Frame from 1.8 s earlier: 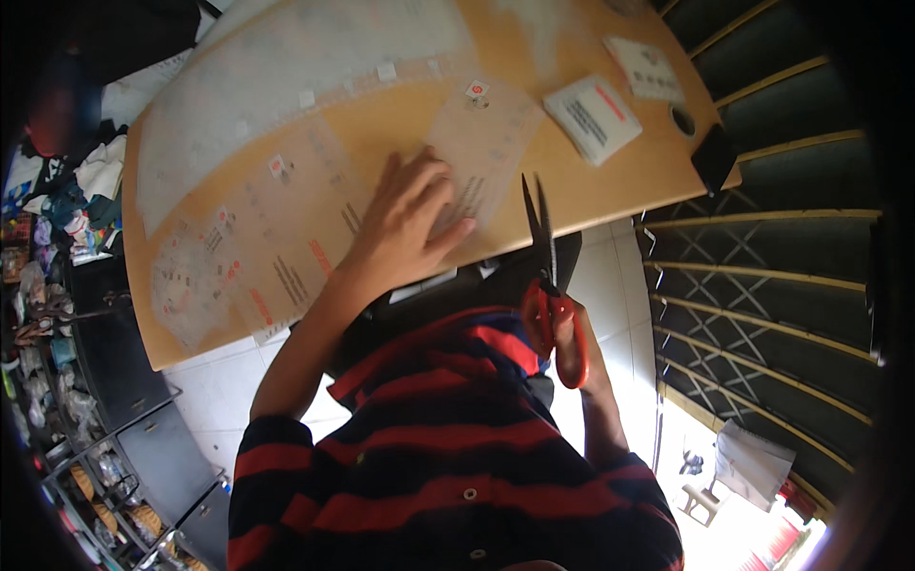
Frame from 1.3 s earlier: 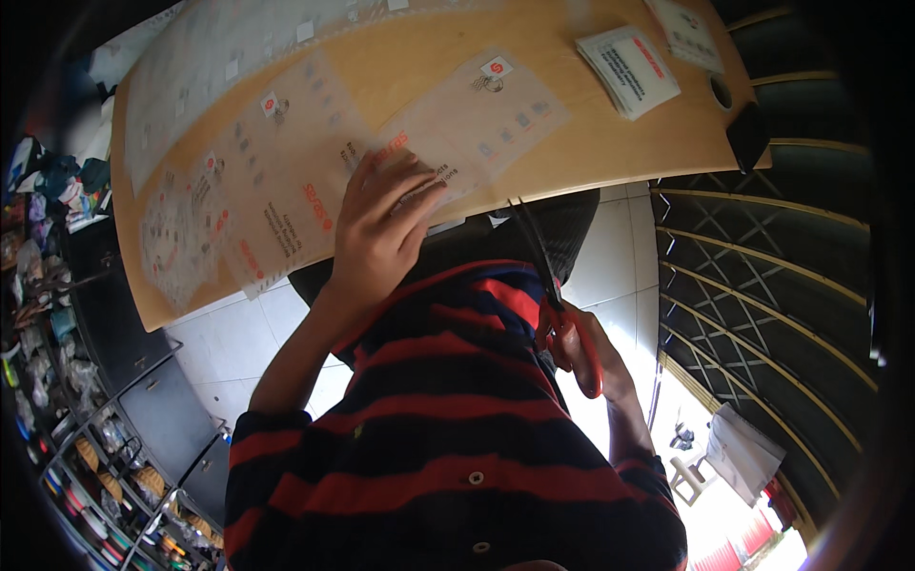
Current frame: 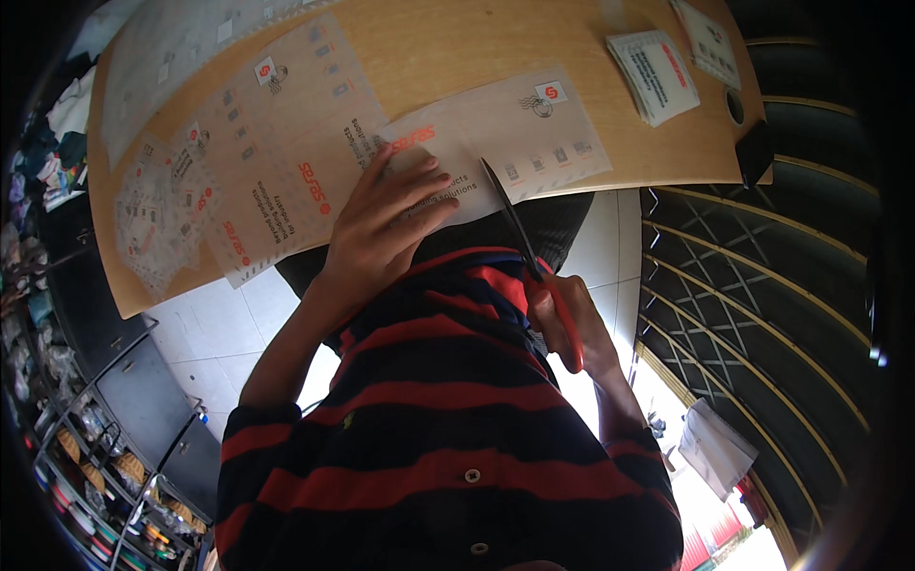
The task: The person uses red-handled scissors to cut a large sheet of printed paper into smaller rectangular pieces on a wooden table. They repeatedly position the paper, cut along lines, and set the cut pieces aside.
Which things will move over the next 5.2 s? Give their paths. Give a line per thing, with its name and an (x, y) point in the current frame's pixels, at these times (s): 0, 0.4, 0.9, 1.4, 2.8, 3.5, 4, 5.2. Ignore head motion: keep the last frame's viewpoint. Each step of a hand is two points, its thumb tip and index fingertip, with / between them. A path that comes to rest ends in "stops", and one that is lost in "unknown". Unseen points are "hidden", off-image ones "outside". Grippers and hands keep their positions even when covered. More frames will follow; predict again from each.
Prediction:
red-handled scissors: (538, 271) (532, 266) (522, 250) (524, 240) (627, 243) (575, 215) (548, 220) (503, 300)
translucent printed sheet: (493, 148) (493, 154) (493, 151) (496, 152) (554, 151) (135, 209) (153, 216) hidden
large translucent printed sheet: (286, 154) (286, 154) (286, 154) (286, 154) (286, 154) (286, 154) (330, 143) (375, 120)
left hand: (431, 213)/(448, 205) (437, 220)/(452, 213) (439, 225)/(453, 215) (439, 224)/(453, 216) (521, 204)/(548, 175) (138, 233)/(122, 210) (392, 203)/(356, 145) (405, 230)/(409, 215)
right hand: (533, 289)/(539, 313) (520, 285)/(532, 311) (500, 265)/(521, 290) (507, 247)/(524, 283) (641, 264)/(591, 287) (595, 238)/(546, 266) (561, 256)/(530, 277) (518, 346)/(504, 342)

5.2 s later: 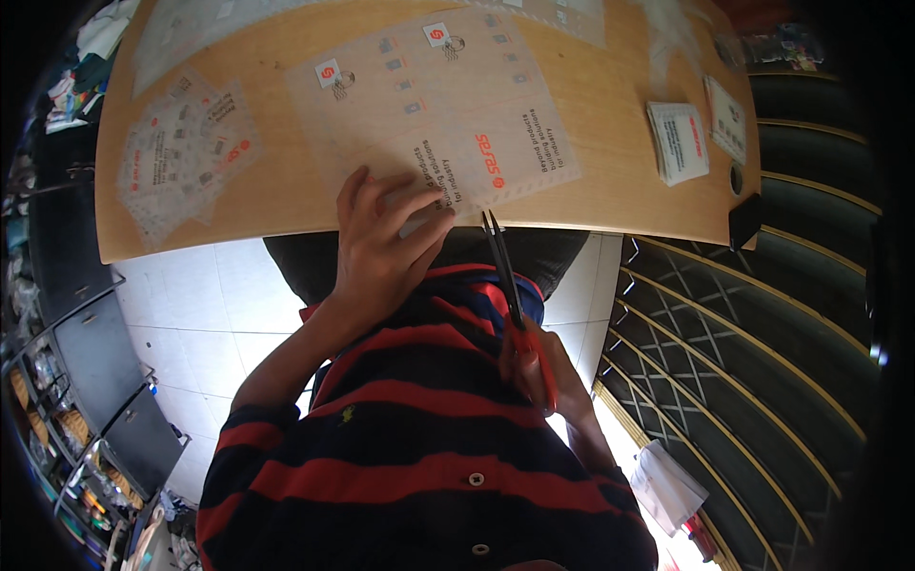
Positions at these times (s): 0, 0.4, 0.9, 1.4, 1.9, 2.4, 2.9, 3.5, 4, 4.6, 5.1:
red-handled scissors: (516, 314) (518, 293) (519, 293) (519, 285) (515, 274) (505, 257) (502, 244) (494, 234) (488, 229) (492, 224) (483, 220)
large translucent printed sheet: (429, 121) (428, 122) (426, 122) (434, 129) (432, 135) (432, 144) (427, 149) (420, 161) (399, 177) (389, 206) (375, 228)
translucent printed rectangular piece: hidden hidden hidden hidden hidden hidden hidden (510, 141) (511, 144) (517, 160) (513, 168)
left hand: (435, 233)/(445, 219) (437, 235)/(447, 221) (438, 235)/(447, 223) (445, 239)/(456, 226) (447, 247)/(456, 236) (453, 258)/(455, 248) (449, 261)/(452, 252) (442, 277)/(443, 267) (440, 291)/(440, 285) (451, 319)/(450, 313) (452, 339)/(453, 332)
right hand: (533, 356)/(506, 355) (520, 317)/(517, 336) (515, 308)/(518, 337) (507, 306)/(514, 329) (501, 294)/(514, 322) (492, 272)/(503, 305) (496, 251)/(502, 295) (492, 238)/(491, 289) (481, 234)/(484, 273) (488, 227)/(485, 266) (490, 211)/(491, 277)

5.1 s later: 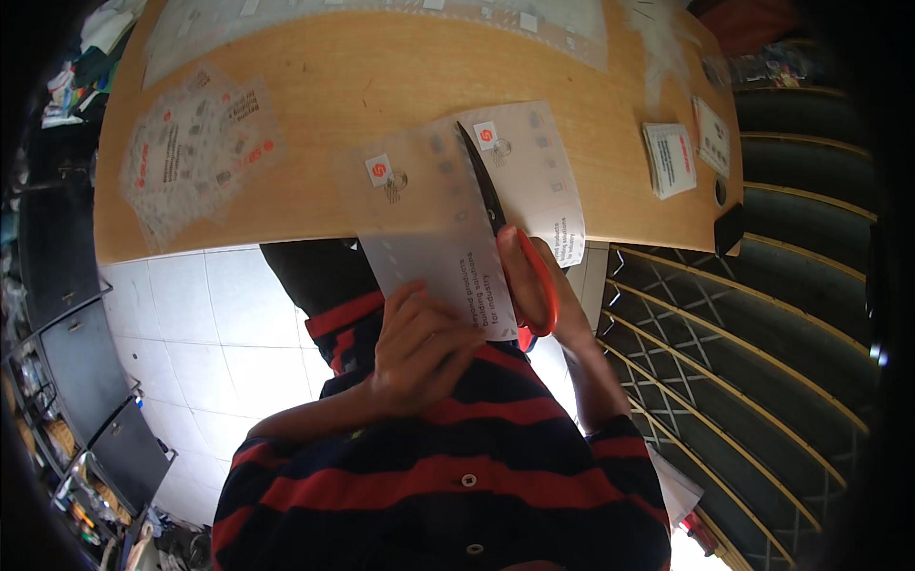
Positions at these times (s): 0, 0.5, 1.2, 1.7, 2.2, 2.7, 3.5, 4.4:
red-handled scissors: (502, 230) (501, 205) (610, 210) (596, 282) (560, 301) (549, 298) (539, 286) (550, 282)
large translucent printed sheet: (429, 230) (430, 218) (369, 118) (383, 90) stops
translucent printed rectangular piece: (530, 183) (538, 176) (538, 176) (549, 173) (522, 149) (574, 121) (562, 164) (562, 176)
left hand: (471, 342)/(475, 335) (465, 330)/(464, 324) (482, 216)/(485, 177) (501, 189)/(538, 125) (487, 159)/(497, 92) (555, 80)/(556, 69) (538, 126)/(538, 116) (538, 135)/(542, 127)
right hand: (511, 221)/(507, 284) (521, 181)/(502, 245) (640, 210)/(582, 260) (625, 303)/(567, 332) (570, 343)/(541, 334) (551, 333)/(531, 317) (529, 309)/(525, 306) (549, 299)/(540, 308)

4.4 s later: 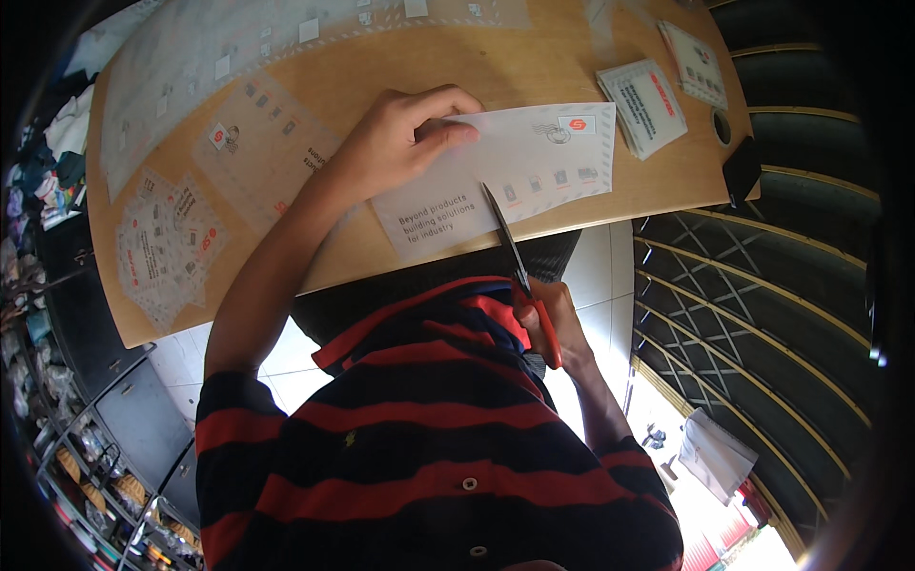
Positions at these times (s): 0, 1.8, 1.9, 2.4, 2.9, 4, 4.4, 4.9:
red-handled scissors: (525, 285) (520, 263) (520, 263) (516, 253) (544, 274) (593, 271) (550, 266) (501, 327)
large translucent printed sheet: (267, 157) (267, 157) (267, 157) (267, 157) (267, 157) (267, 157) (267, 157) (349, 155)
translucent printed rectangular piece: (493, 174) (488, 184) (487, 183) (480, 197) (476, 193) (113, 184) (152, 248) (159, 264)
left hand: (464, 130)/(467, 119) (460, 150)/(493, 104) (462, 151)/(495, 99) (466, 164)/(495, 92) (456, 118)/(482, 74) (131, 226)/(117, 184) (196, 250)/(179, 238) (375, 240)/(360, 199)
right hand: (516, 311)/(526, 310) (514, 285)/(523, 297) (507, 283)/(519, 295) (498, 266)/(515, 292) (524, 289)/(519, 305) (598, 281)/(559, 307) (536, 296)/(521, 305) (510, 357)/(502, 348)

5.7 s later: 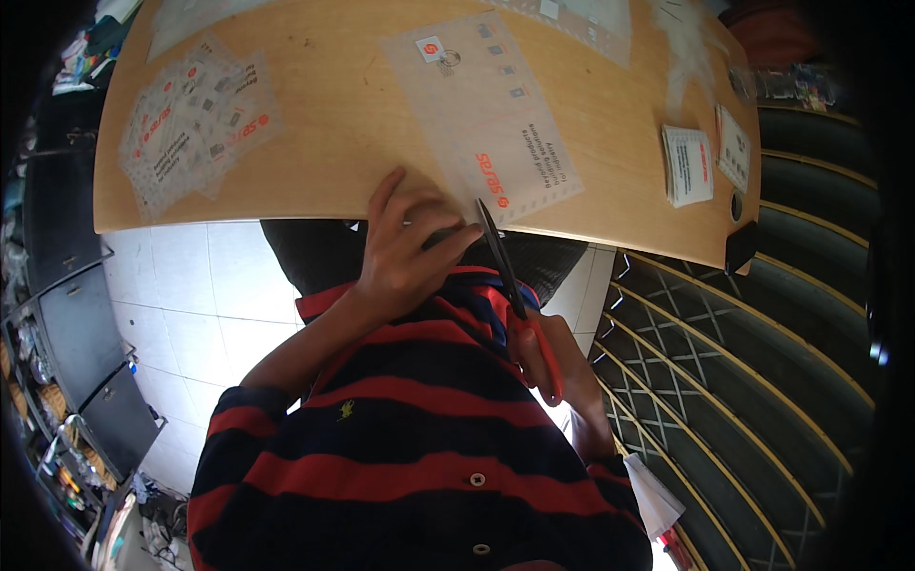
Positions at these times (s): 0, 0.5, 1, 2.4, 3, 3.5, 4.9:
red-handled scissors: (519, 307) (522, 308) (526, 306) (495, 304) (488, 297) (480, 290) (460, 270)
large translucent printed sheet: (483, 121) (465, 119) (475, 129) (483, 159) (491, 169) (494, 181) (485, 176)
narrow translucent paper strip: hidden hidden hidden hidden hidden (457, 249) (440, 244)
left hand: (457, 243)/(474, 231) (458, 246)/(476, 234) (457, 252)/(477, 241) (455, 242)/(449, 259) (456, 250)/(454, 266) (459, 271)/(460, 285) (442, 290)/(448, 285)
right hand: (523, 329)/(518, 350) (515, 322)/(522, 344) (511, 333)/(522, 342) (481, 340)/(488, 334) (477, 318)/(480, 323) (463, 309)/(464, 313) (446, 292)/(443, 280)

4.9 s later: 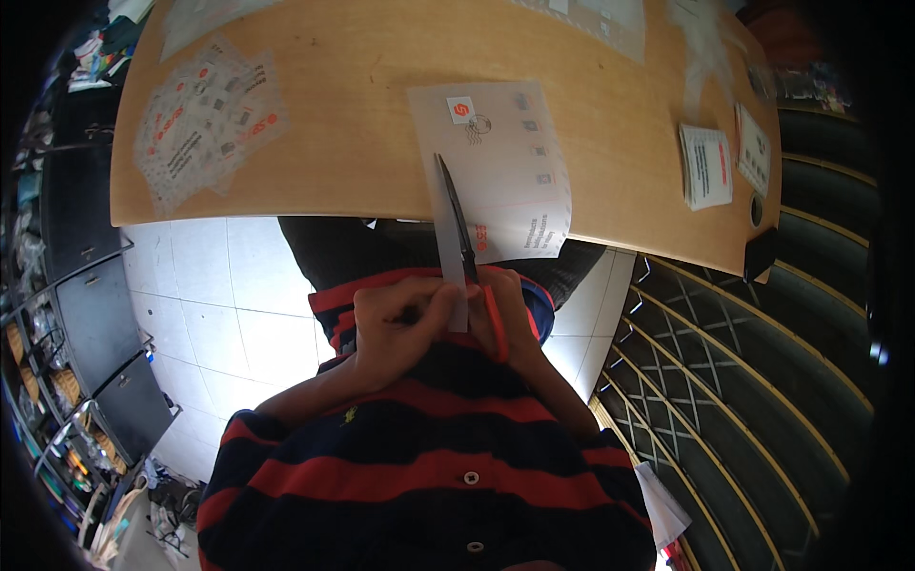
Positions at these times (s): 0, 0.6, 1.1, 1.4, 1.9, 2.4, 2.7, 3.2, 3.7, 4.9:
red-handled scissors: (470, 270) (472, 261) (473, 257) (473, 247) (467, 224) (457, 219) (455, 210) (445, 211) (461, 197) (556, 324)
large translucent printed sheet: (493, 174) (494, 169) (496, 173) (500, 176) (504, 177) (500, 172) (504, 166) (504, 166) (504, 166) (542, 158)
narrow translucent paper strip: (448, 243) (438, 190) (439, 191) (442, 193) (438, 193) (418, 200) (398, 201) (701, 49) (751, 87) hidden
left hand: (449, 289)/(455, 285) (429, 172)/(425, 185) (429, 177)/(426, 188) (433, 182)/(430, 192) (437, 185)/(433, 197) (414, 197)/(410, 210) (376, 171)/(382, 179) (700, 28)/(695, 31) (636, 29)/(635, 18) (505, 226)/(530, 165)
right hand: (456, 291)/(453, 279) (458, 293)/(459, 279) (461, 274)/(460, 279) (464, 259)/(465, 288) (473, 220)/(472, 282) (464, 209)/(466, 270) (467, 200)/(459, 264) (451, 201)/(438, 258) (476, 186)/(448, 254) (566, 359)/(521, 349)

